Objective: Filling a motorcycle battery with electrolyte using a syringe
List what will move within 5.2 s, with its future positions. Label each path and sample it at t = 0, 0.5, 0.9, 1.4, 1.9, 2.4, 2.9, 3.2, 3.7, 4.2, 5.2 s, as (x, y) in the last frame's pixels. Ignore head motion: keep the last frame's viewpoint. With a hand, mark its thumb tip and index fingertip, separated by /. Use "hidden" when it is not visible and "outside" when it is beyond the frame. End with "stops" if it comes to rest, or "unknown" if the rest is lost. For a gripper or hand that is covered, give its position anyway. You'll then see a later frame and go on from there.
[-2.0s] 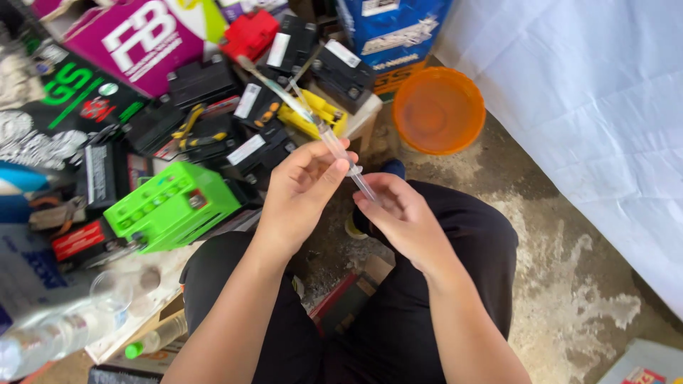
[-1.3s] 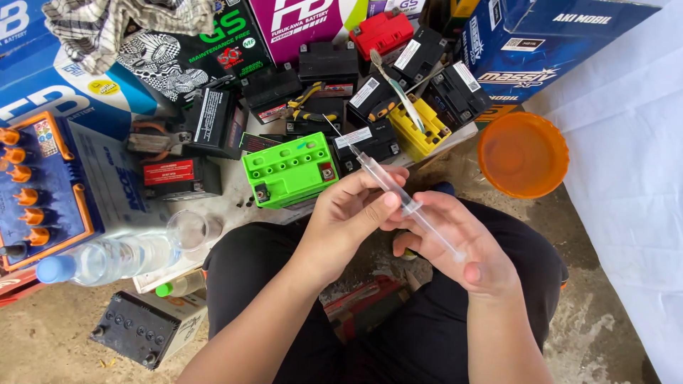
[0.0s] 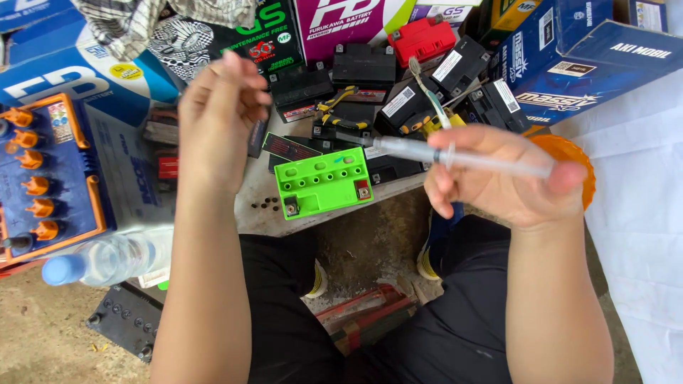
clear plastic syringe: (440, 156) (419, 184) (420, 183) (405, 158) (385, 133) (381, 132) (376, 133) (374, 136) (375, 140) (369, 140) (370, 136)
left hand: (231, 59)/(253, 72) (291, 78)/(304, 99) (294, 81)/(306, 100) (345, 146)/(359, 120) (360, 158)/(369, 143) (352, 155)/(364, 139) (348, 160)/(357, 139) (311, 119)/(319, 103) (315, 128)/(322, 112) (317, 122)/(320, 116) (312, 116)/(306, 135)
right hand: (575, 173)/(436, 147) (537, 182)/(419, 180) (542, 181)/(422, 178) (522, 126)/(393, 144) (423, 135)/(383, 109) (371, 145)/(466, 66) (364, 145)/(464, 71) (371, 150)/(447, 78) (368, 153)/(465, 79) (366, 156)/(434, 82) (366, 149)/(425, 78)

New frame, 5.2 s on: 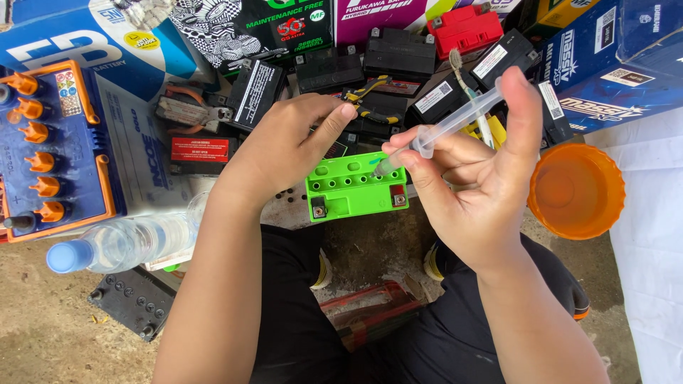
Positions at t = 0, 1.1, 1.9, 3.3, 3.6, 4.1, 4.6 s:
right hand: (412, 156)/(508, 84) (417, 161)/(509, 103) (417, 161)/(499, 108) (417, 164)/(490, 127) (415, 163)/(488, 131) (416, 160)/(483, 132) (416, 161)/(475, 131)

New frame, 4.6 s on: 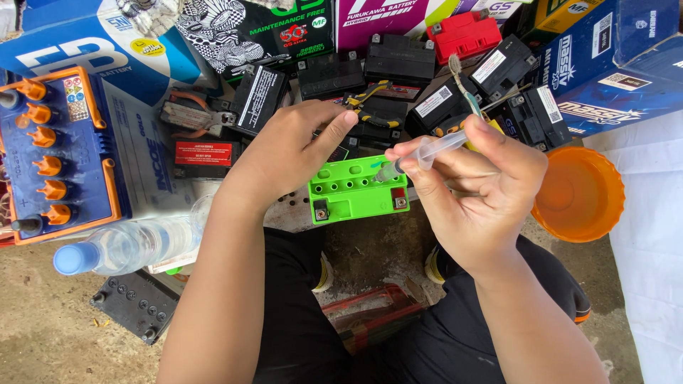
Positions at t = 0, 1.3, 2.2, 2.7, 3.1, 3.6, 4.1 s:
right hand: (416, 164)/(473, 134) (413, 166)/(464, 136) (410, 168)/(459, 140) (412, 171)/(460, 141) (410, 171)/(461, 142) (411, 172)/(457, 143) (414, 172)/(453, 145)

